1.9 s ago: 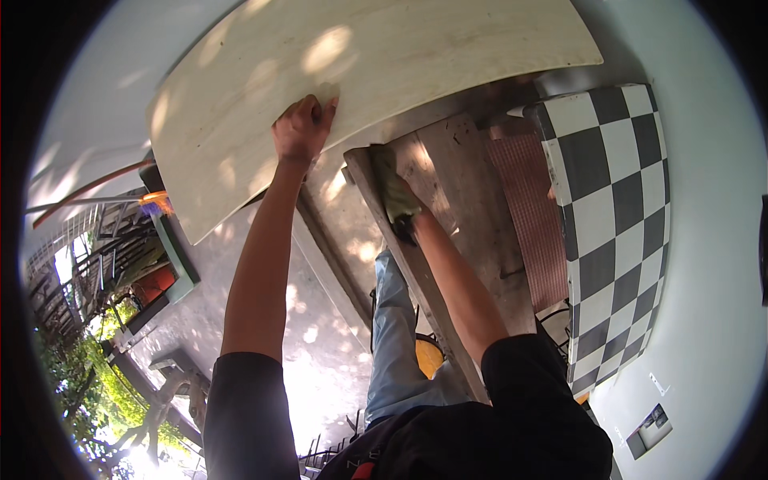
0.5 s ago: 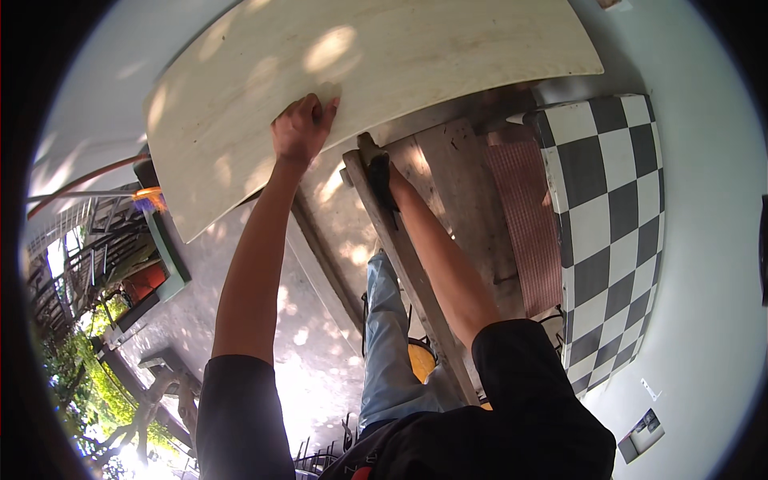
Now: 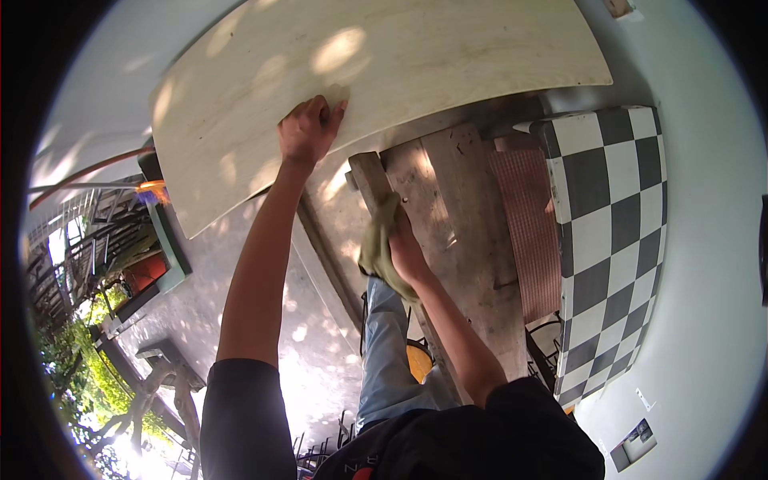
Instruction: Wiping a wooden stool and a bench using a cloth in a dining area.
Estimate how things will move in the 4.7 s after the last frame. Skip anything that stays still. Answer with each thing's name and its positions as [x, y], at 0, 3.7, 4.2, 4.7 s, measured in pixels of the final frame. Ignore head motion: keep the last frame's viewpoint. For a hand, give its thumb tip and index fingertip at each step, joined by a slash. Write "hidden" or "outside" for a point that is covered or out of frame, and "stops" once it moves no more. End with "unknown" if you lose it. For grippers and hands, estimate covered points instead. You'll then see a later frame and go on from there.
olive green cloth with dark trim: [380, 246] [418, 274] [417, 340] [455, 389]
left hand: [349, 100]/[327, 115] [349, 90]/[326, 97] [388, 255]/[354, 231] [424, 266]/[387, 237]
right hand: [392, 221]/[397, 200] [419, 259]/[412, 257] [421, 337]/[417, 324] [459, 382]/[456, 379]

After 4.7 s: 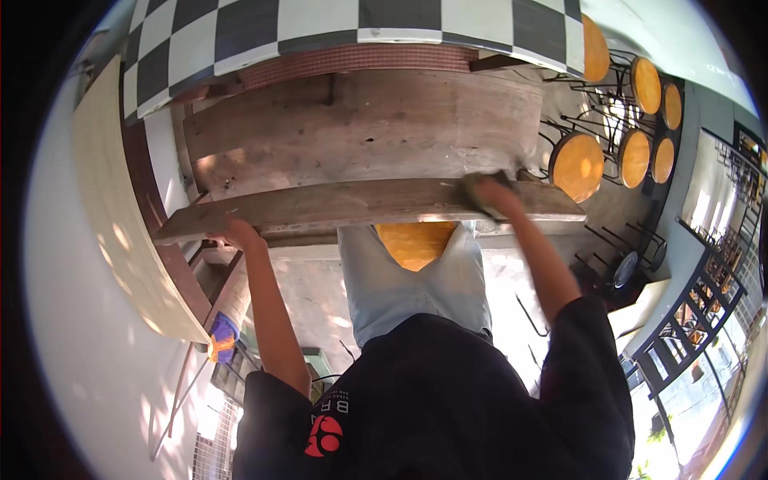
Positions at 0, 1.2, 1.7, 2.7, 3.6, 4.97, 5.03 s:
olive green cloth with dark trim: [482, 193] [545, 199] [351, 205] [343, 205] [357, 186] [312, 211] [294, 210]
left hand: [227, 208]/[209, 229] [219, 216]/[210, 212] [212, 218]/[205, 221] [233, 231]/[210, 236] [267, 217]/[253, 225] [254, 218]/[229, 231] [255, 207]/[229, 218]
right hand: [469, 184]/[474, 184] [536, 191]/[542, 191] [332, 206]/[337, 194] [317, 211]/[315, 196] [338, 189]/[337, 187] [319, 212]/[319, 209] [288, 206]/[290, 202]

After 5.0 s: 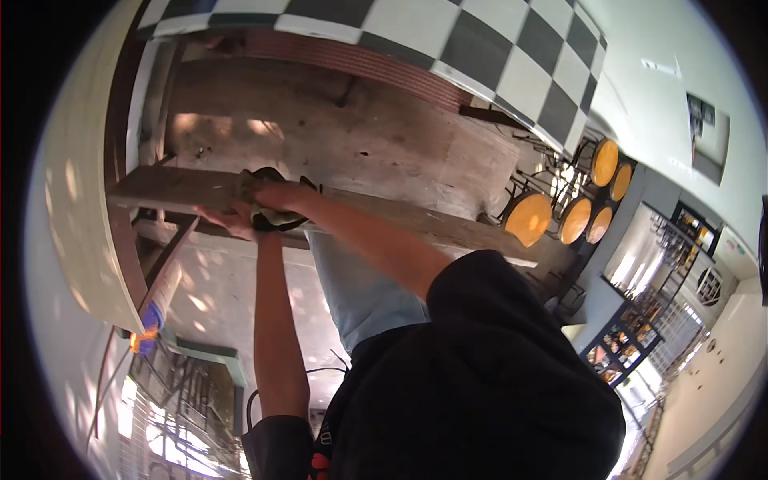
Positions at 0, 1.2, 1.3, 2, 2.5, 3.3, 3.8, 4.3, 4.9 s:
olive green cloth with dark trim: [269, 199] [501, 232] [480, 233] [500, 226] [467, 229] [188, 169] [200, 156] [242, 173] [187, 187]
left hand: [237, 187]/[203, 191] [200, 199]/[179, 186] [204, 206]/[184, 190] [214, 198]/[177, 204] [221, 202]/[187, 210] [276, 207]/[243, 211] [285, 193]/[252, 196] [283, 206]/[250, 207] [259, 214]/[231, 220]
right hand: [265, 194]/[265, 190] [462, 224]/[457, 225] [481, 228]/[476, 229] [496, 222]/[499, 227] [460, 220]/[460, 219] [165, 164]/[174, 167] [186, 146]/[186, 152] [234, 167]/[232, 171] [171, 183]/[178, 182]

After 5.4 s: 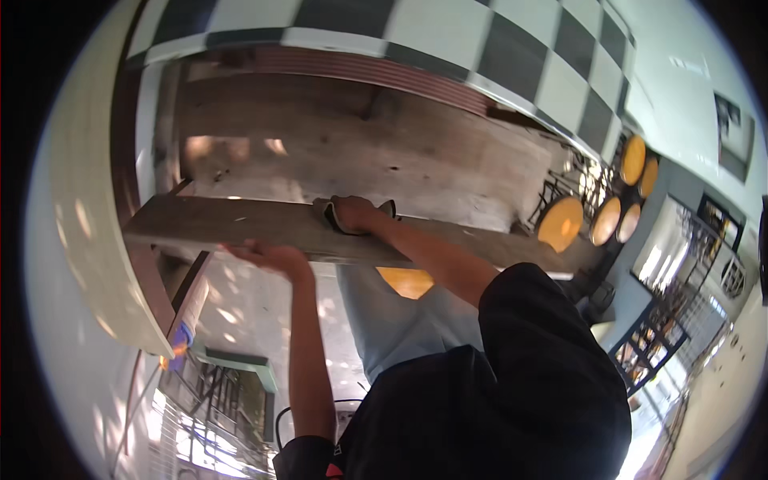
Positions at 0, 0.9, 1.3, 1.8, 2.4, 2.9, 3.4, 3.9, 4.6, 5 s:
olive green cloth with dark trim: [342, 216] [528, 241] [546, 259] [541, 243] [552, 267] [546, 263] [545, 262] [540, 261] [332, 241] [434, 243]
left hand: [247, 242]/[222, 243] [219, 228]/[196, 223] [238, 232]/[212, 225] [210, 224]/[185, 218] [224, 215]/[201, 219] [201, 228]/[175, 237] [226, 195]/[197, 212] [232, 225]/[201, 232] [237, 237]/[201, 245] [240, 227]/[208, 232]
right hand: [330, 210]/[333, 206] [531, 238]/[529, 238] [541, 254]/[535, 258] [537, 233]/[528, 236] [568, 256]/[557, 250] [558, 248]/[550, 237] [544, 254]/[549, 255] [545, 269]/[545, 256] [331, 244]/[328, 235] [443, 252]/[440, 227]

